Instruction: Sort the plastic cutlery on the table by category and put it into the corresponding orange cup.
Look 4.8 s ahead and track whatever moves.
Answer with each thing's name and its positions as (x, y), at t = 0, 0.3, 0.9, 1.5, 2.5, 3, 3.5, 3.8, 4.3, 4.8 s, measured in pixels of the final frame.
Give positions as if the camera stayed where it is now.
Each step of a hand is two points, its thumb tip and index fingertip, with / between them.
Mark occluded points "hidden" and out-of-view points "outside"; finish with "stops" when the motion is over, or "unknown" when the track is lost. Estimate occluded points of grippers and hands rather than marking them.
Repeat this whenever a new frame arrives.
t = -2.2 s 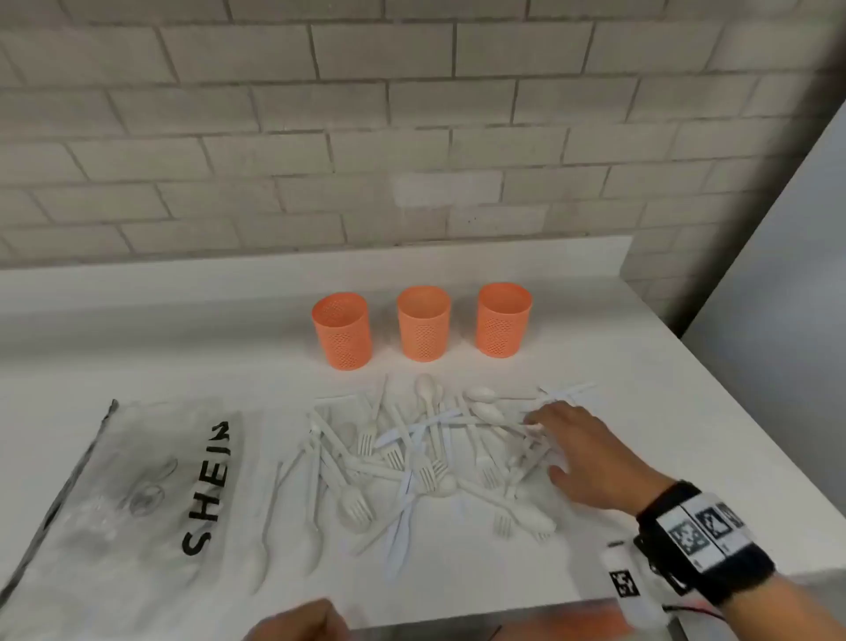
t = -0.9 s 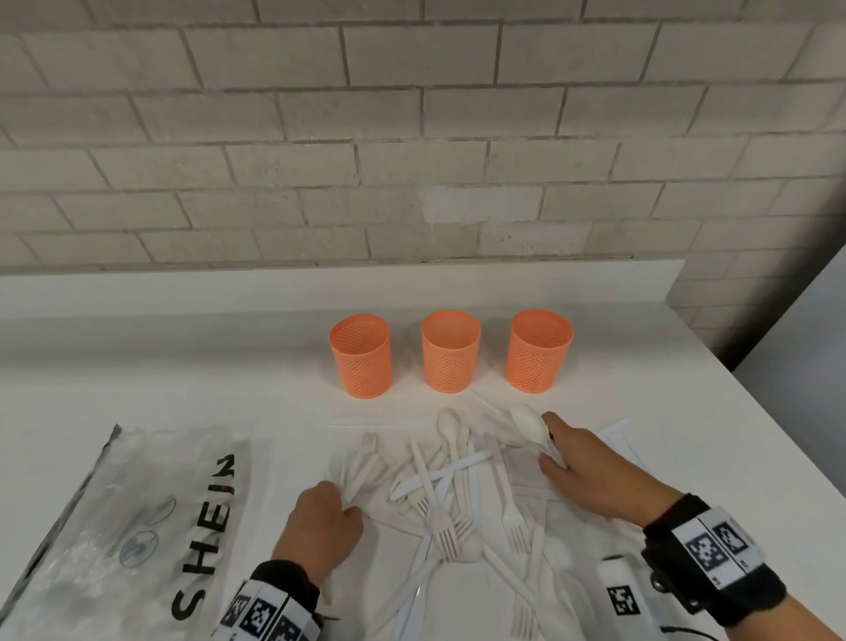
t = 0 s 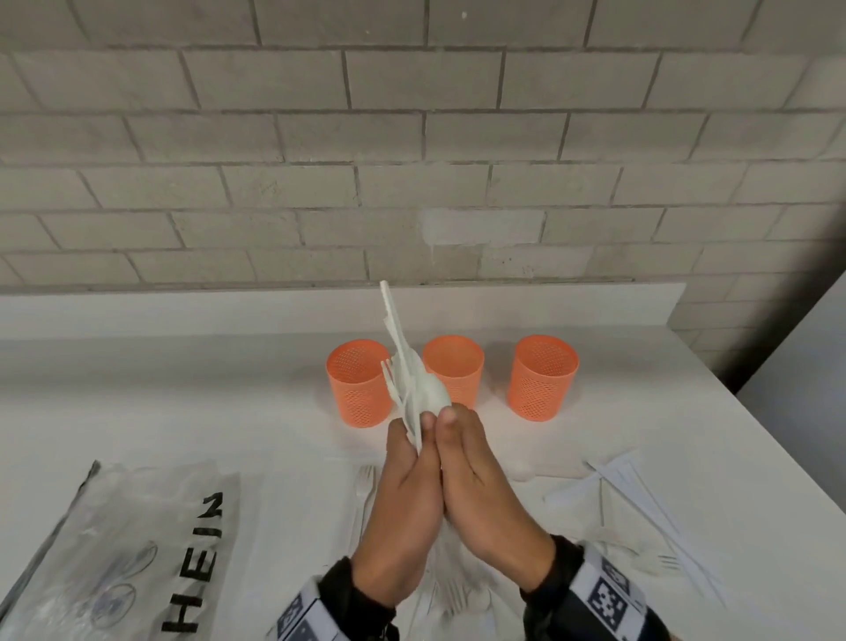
bunch of mixed white plastic cutlery: (415, 397) (410, 429) (343, 477) (338, 487) (407, 472) (371, 470) (381, 468) (373, 461) (315, 430) (301, 451)
bunch of white plastic forks: hidden hidden (444, 564) (460, 525) (474, 420) (524, 406) (463, 449) (448, 480) (522, 461) (546, 387)
left hand: (436, 411)/(449, 401) (445, 439)/(452, 442) (375, 481)/(360, 502) (369, 480)/(362, 492) (447, 471)/(444, 447) (392, 458)/(392, 470) (411, 442)/(400, 462) (398, 430)/(388, 455) (342, 403)/(339, 422) (327, 431)/(322, 452)
right hand: (446, 413)/(412, 419) (459, 435)/(416, 447) (470, 551)/(435, 523) (462, 519)/(432, 518) (448, 404)/(432, 411) (549, 343)/(523, 356) (425, 470)/(450, 461) (408, 546)/(438, 500) (479, 485)/(489, 480) (519, 373)/(549, 372)

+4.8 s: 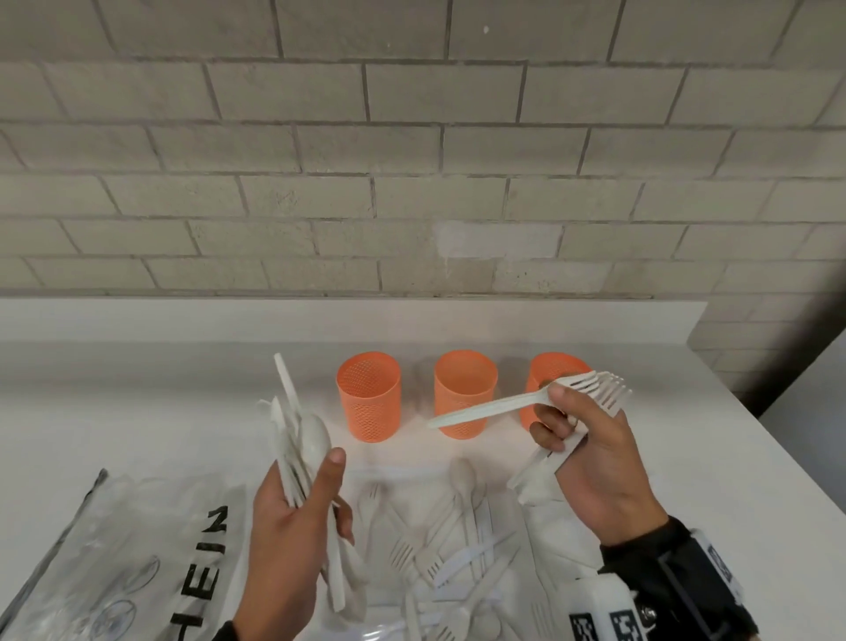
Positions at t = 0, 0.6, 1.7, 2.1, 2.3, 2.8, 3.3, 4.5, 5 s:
bunch of mixed white plastic cutlery: (309, 469) (334, 465) (417, 475) (414, 485) (413, 481) (383, 483) (368, 483) (391, 502) (362, 480)
bunch of white plastic forks: (566, 412) (485, 332) hidden hidden hidden (458, 369) stops
white plastic fork: hidden hidden (422, 427) (417, 427) (414, 419) (477, 343) hidden hidden hidden
bunch of white plastic spoons: hidden hidden hidden hidden hidden (394, 474) (387, 459) (559, 379) (451, 559)
left hand: (337, 450)/(330, 471) (368, 455)/(358, 477) (453, 497)/(443, 456) (448, 501)/(442, 467) (445, 506)/(442, 477) (423, 498)/(399, 508) (429, 492)/(427, 488) (400, 449)/(418, 481) (344, 422)/(373, 456)
right hand: (538, 397)/(570, 397) (478, 296)/(478, 301) (423, 439)/(403, 383) (409, 437)/(410, 426) (421, 391)/(421, 396) (495, 302)/(491, 303) (380, 465)/(399, 476) (556, 338)/(547, 350) (402, 577)/(406, 567)

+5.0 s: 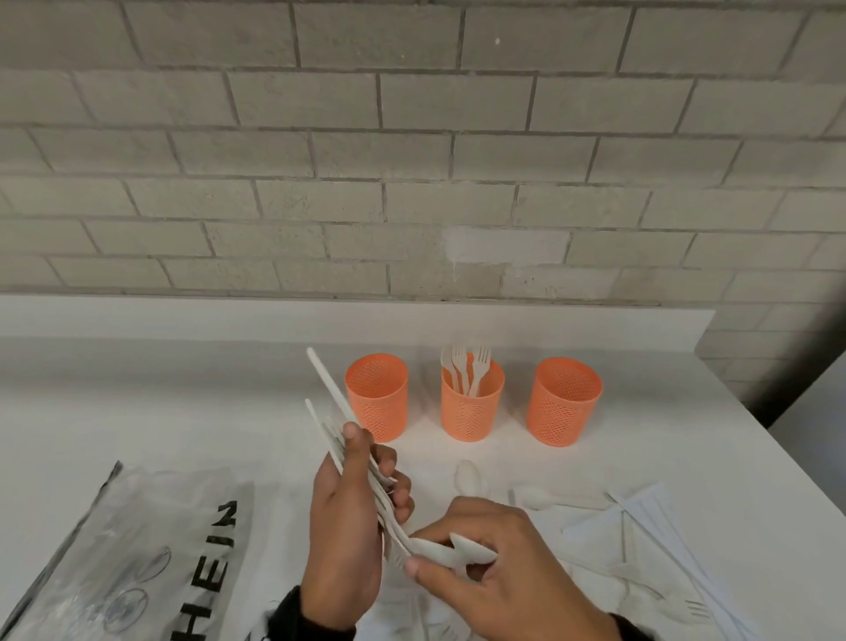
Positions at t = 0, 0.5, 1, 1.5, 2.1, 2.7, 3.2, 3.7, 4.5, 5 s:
bunch of mixed white plastic cutlery: (370, 476) (365, 471) (385, 481) (364, 469) (399, 477) (383, 500) (358, 479) (405, 501) (383, 510) (370, 509)
bunch of white plastic spoons: (456, 552) (467, 559) (532, 466) (640, 315) (560, 365) (560, 372) stops
pair of white plastic forks: hidden hidden hidden hidden hidden (428, 414) (438, 519) (505, 402) (510, 422) (484, 330)
left hand: (353, 419)/(381, 453) (342, 405)/(371, 437) (378, 420)/(402, 464) (371, 431)/(384, 481) (407, 435)/(417, 469) (382, 418)/(419, 448) (323, 395)/(365, 417) (420, 421)/(425, 449) (414, 522)/(403, 477) (316, 439)/(320, 438)
right hand: (408, 571)/(412, 562) (414, 566)/(413, 554) (500, 464)/(488, 468) (643, 276)/(651, 281) (554, 335)/(573, 311) (465, 423)/(432, 397) (414, 568)/(416, 553) (464, 439)/(486, 434) (537, 455)/(525, 454) (472, 331)/(469, 325)

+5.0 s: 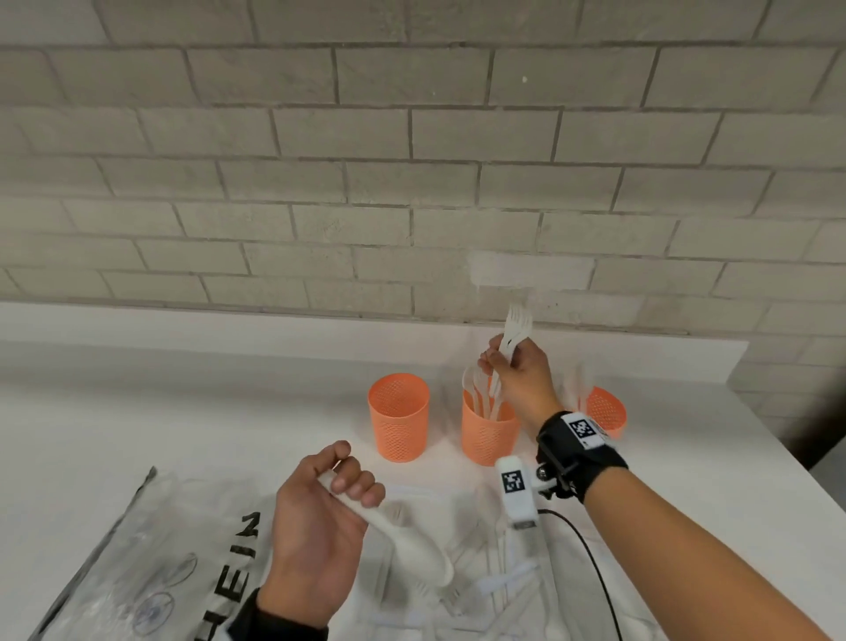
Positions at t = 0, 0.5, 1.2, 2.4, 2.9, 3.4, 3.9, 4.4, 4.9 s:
bunch of mixed white plastic cutlery: (390, 529) (411, 501) (616, 390) hidden hidden hidden hidden hidden hidden
pair of white plastic forks: (506, 354) (485, 385) (485, 385) (485, 385) (485, 385) (485, 385) (485, 385) hidden hidden
bunch of mixed white plastic cutlery: hidden hidden (490, 591) (479, 617) (461, 610) (453, 574) (434, 541) (416, 487) (477, 464)
left hand: (340, 456)/(344, 455) (358, 450)/(348, 446) (391, 581)/(389, 547) (434, 594)/(435, 603) outside/(378, 515) (442, 593)/(422, 571) (413, 571)/(404, 581) (440, 497)/(433, 528) (484, 479)/(494, 459)
right hand: (495, 354)/(492, 348) (453, 521)/(441, 446) (628, 357)/(626, 357) (542, 524)/(537, 526) (595, 604)/(585, 596) outside/(567, 615) (584, 634)/(562, 604) (549, 539)/(553, 554) (476, 484)/(468, 492)

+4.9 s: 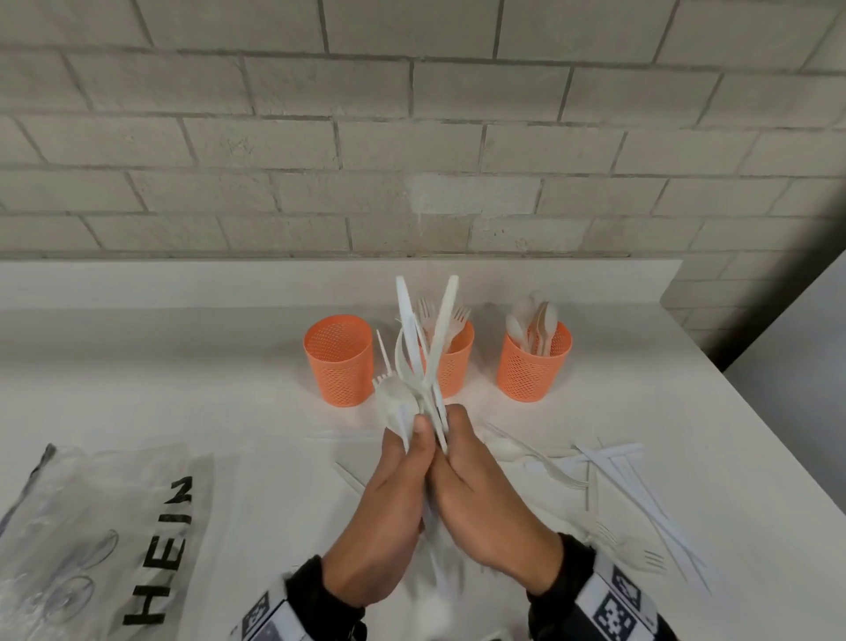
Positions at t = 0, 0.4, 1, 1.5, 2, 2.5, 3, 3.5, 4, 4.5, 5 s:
bunch of mixed white plastic cutlery: (419, 403) (396, 413) (396, 433) (376, 427) (401, 436) (405, 444) (402, 440) (394, 445) (393, 454) (400, 453) (405, 466)
bunch of white plastic forks: hidden hidden hidden (485, 308) (463, 361) (451, 379) (460, 367) (546, 284) (485, 347) (478, 378) (450, 378)
left hand: (425, 418)/(438, 395) (436, 430)/(449, 420) (429, 444)/(425, 453) (413, 431)/(406, 439) (435, 438)/(437, 443) (444, 447)/(435, 457) (443, 460)/(434, 459) (433, 451)/(430, 458) (432, 464)/(431, 467) (433, 461)/(438, 462) (442, 470)/(442, 483)
right hand: (418, 424)/(411, 433) (425, 470)/(409, 466) (465, 369)/(419, 370) (491, 321)/(495, 325) (421, 388)/(422, 364) (415, 409)/(418, 409) (420, 392)/(429, 398) (506, 274)/(507, 292) (435, 331)/(438, 346) (384, 422)/(405, 365) (384, 444)/(412, 419)

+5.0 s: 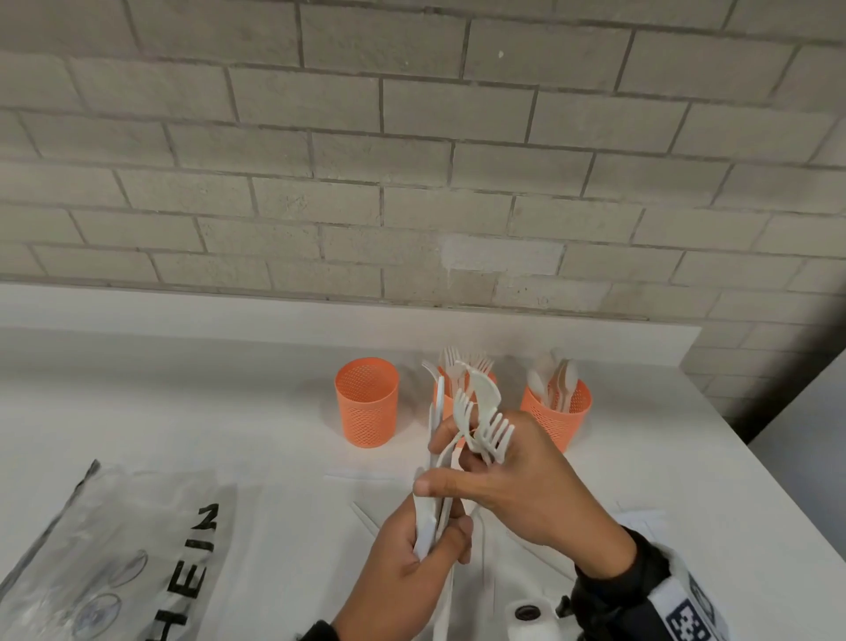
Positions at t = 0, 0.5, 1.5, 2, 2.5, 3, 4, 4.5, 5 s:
bunch of mixed white plastic cutlery: (431, 509) (396, 504) (363, 457) (379, 470) (391, 492) (353, 470) (380, 510) (322, 502) (365, 497)
bunch of white plastic forks: (481, 426) (562, 310) (480, 354) (444, 373) stops
bunch of white plastic knives: hidden (450, 473) (409, 429) (511, 346) (466, 358) (502, 451) (445, 318) (371, 357) (348, 373)
left hand: (465, 517)/(465, 529) (431, 512)/(427, 519) (391, 445)/(398, 468) (414, 461)/(417, 482) (431, 493)/(433, 511) (387, 457)/(388, 462) (422, 497)/(420, 518) (327, 439)/(337, 496) (353, 415)/(370, 466)
right hand: (418, 484)/(443, 462) (543, 272)/(538, 286) (431, 384)/(438, 358) (513, 324)/(507, 336) (444, 349)/(450, 356) (491, 482)/(499, 455) (441, 292)/(427, 300) (353, 344)/(360, 338) (394, 536)/(371, 515)

